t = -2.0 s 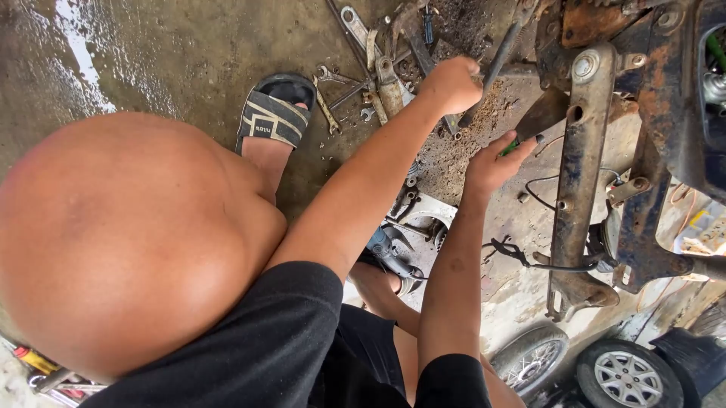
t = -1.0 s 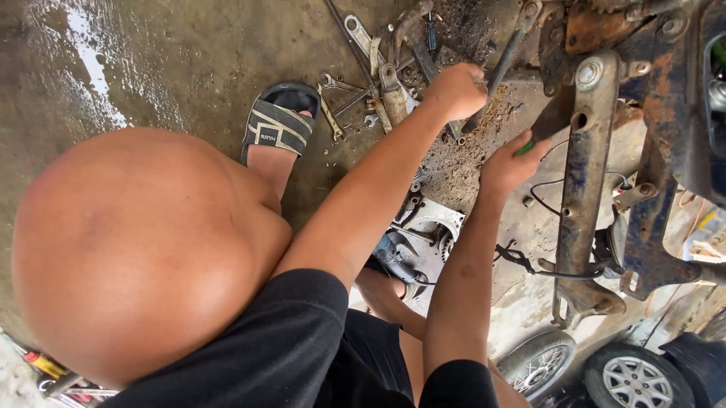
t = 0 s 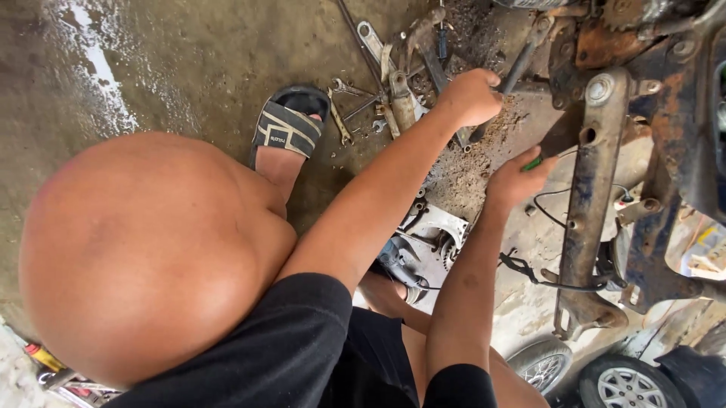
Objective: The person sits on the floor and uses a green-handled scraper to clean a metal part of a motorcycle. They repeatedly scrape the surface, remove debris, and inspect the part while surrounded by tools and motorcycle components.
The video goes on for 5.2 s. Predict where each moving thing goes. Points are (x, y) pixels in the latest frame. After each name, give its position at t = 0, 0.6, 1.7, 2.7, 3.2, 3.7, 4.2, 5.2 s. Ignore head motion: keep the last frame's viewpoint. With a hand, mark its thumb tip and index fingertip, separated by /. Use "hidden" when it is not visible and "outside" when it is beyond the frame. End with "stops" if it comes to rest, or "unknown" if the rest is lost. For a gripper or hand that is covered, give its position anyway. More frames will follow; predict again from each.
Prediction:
green-handled scraper: (546, 151) (545, 153) (545, 142) (525, 134) (522, 122) stops
left hand: (497, 101)/(499, 81) (497, 107)/(501, 86) (484, 105)/(490, 84) (516, 148)/(496, 141) (491, 137)/(477, 136) (490, 123)/(481, 107) (490, 131)/(484, 117) (487, 130)/(483, 119)
right hand: (540, 147)/(548, 148) (538, 150)/(556, 159) (546, 133)/(560, 137) (524, 125)/(524, 118) (549, 111)/(542, 121) (545, 106)/(536, 118) (545, 115)/(544, 123) (551, 109)/(543, 124)

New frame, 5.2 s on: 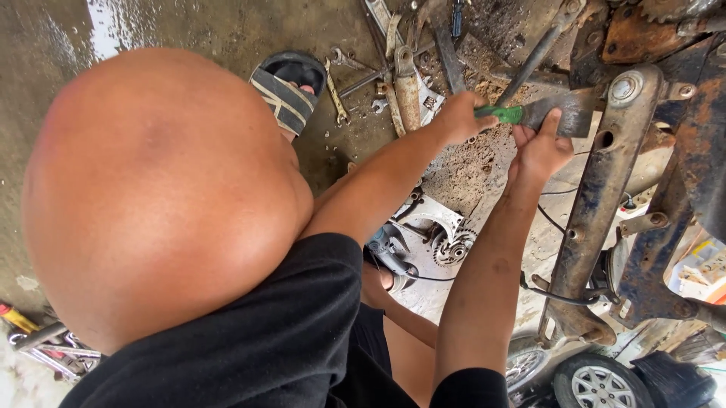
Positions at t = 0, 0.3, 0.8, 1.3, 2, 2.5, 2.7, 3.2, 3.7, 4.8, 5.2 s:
green-handled scraper: (530, 114) (531, 108) (526, 104) (527, 109) (534, 110) (538, 151) (513, 173) (544, 167) (555, 151) (599, 237) (626, 216)
orange-handled screwdriver: hidden (475, 82) (470, 73) (471, 81) (482, 83) hidden hidden hidden hidden (586, 76) (630, 136)
left hand: (489, 125)/(486, 112) (495, 112)/(488, 96) (495, 110)/(488, 101) (501, 116)/(486, 100) (507, 116)/(496, 98) (513, 177)/(493, 164) (463, 183)/(444, 187) (456, 172)/(451, 156) (456, 169)/(445, 145) (586, 130)/(591, 91) (660, 211)/(587, 199)
right hand: (561, 109)/(551, 125) (563, 105)/(544, 121) (559, 111)/(543, 106) (561, 116)/(555, 107) (573, 122)/(569, 119) (549, 148)/(523, 141) (519, 169)/(506, 164) (538, 174)/(555, 163) (559, 155)/(574, 149) (578, 251)/(593, 216) (612, 231)/(613, 203)

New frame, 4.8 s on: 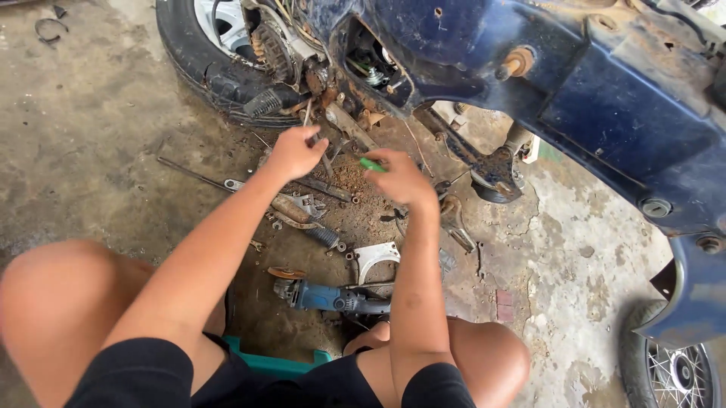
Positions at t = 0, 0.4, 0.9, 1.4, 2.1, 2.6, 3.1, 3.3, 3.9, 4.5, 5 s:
green-handled scraper: (370, 162) (369, 146) (379, 133) (368, 144) (358, 101) (345, 122) (365, 156) (367, 141) (368, 109) (336, 76) (340, 132)
orange-handled screwdriver: (305, 127) (320, 125) (345, 123) (350, 118) (341, 114) (310, 85) (272, 49) (258, 50) (231, 37) (221, 49) (279, 74)
left hand: (328, 139)/(321, 129) (362, 132)/(359, 157) (381, 125)/(376, 142) (371, 130)/(373, 139) (359, 76)/(370, 96) (357, 90)/(335, 123) (286, 50)/(252, 80) (278, 53)/(250, 84) (260, 35)/(237, 73) (250, 48)/(228, 84) (291, 78)/(293, 73)
right hand: (363, 174)/(364, 159) (362, 154)/(369, 148) (370, 130)/(369, 132) (378, 126)/(375, 135) (377, 93)/(364, 93) (344, 112)/(339, 109) (358, 166)/(352, 147) (365, 155)/(372, 130) (365, 109)/(378, 97) (330, 63)/(340, 74) (326, 165)/(338, 129)

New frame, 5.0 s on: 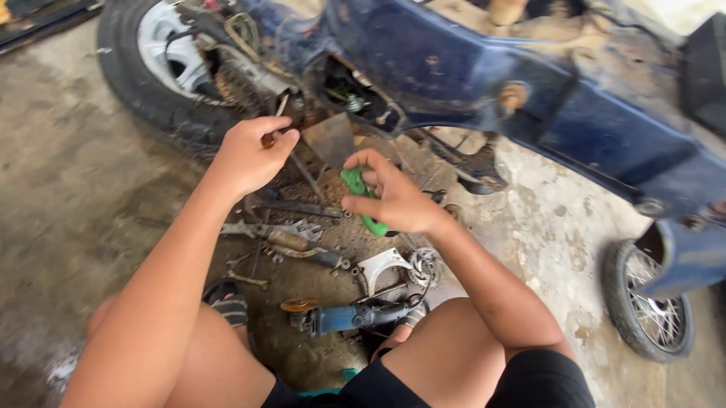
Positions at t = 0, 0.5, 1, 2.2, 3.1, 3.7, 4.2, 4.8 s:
green-handled scraper: (349, 172) (405, 192) (437, 227) (436, 207) (437, 202) (469, 222) (454, 213) (385, 183)
orange-handled screwdriver: (275, 125) (361, 137) (336, 127) (393, 161) (393, 151) hidden hidden (380, 202)
left hand: (290, 129)/(286, 119) (377, 143)/(370, 148) (345, 124)/(352, 142) (402, 173)/(401, 180) (403, 163)/(401, 170) (432, 176)/(428, 189) (478, 201)/(460, 222) (386, 149)/(397, 167)
right hand: (344, 207)/(345, 169) (411, 225)/(421, 182) (452, 249)/(445, 223) outside unknown

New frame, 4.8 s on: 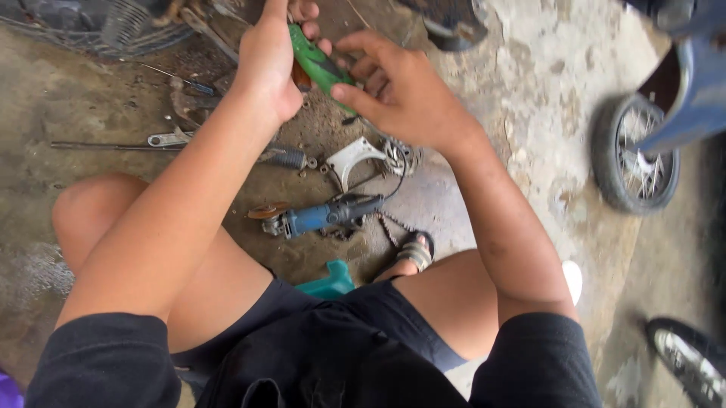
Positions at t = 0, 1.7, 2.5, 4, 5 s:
green-handled scraper: (301, 45) (298, 56) (289, 44) (343, 93) (338, 88)
blue angle grinder: (318, 216) (451, 191) (444, 174) stops
left hand: outside/(312, 16) (276, 23)/(276, 25) outside/(293, 5) (369, 81)/(378, 102) (359, 72)/(365, 103)
right hand: (336, 93)/(340, 50) (443, 191)/(439, 189) (368, 137)/(393, 99) (550, 52)/(536, 54) (402, 315)/(349, 311)

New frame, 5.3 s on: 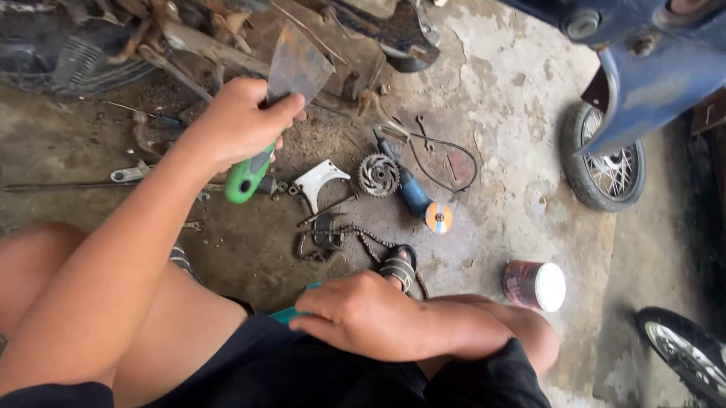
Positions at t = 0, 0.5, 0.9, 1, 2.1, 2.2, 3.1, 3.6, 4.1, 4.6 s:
green-handled scraper: (275, 120) (292, 128) (302, 145) (300, 140) (333, 125) (329, 127) (322, 129) (316, 125) (310, 129) (330, 123)
left hand: (301, 101)/(294, 128) (302, 107)/(303, 125) (317, 121)/(323, 145) (318, 121)/(317, 128) (329, 89)/(318, 80) (328, 97)/(312, 89) (326, 97)/(320, 75) (323, 90)/(308, 79) (319, 96)/(303, 73) (335, 87)/(319, 69)
right hand: (295, 327)/(303, 316) (283, 284)/(292, 285) (290, 164)/(271, 187) (289, 160)/(272, 188) (335, 136)/(312, 127) (332, 140)/(310, 135) (313, 137)/(301, 141) (309, 131)/(290, 140) (299, 139)/(287, 150) (321, 124)/(312, 141)

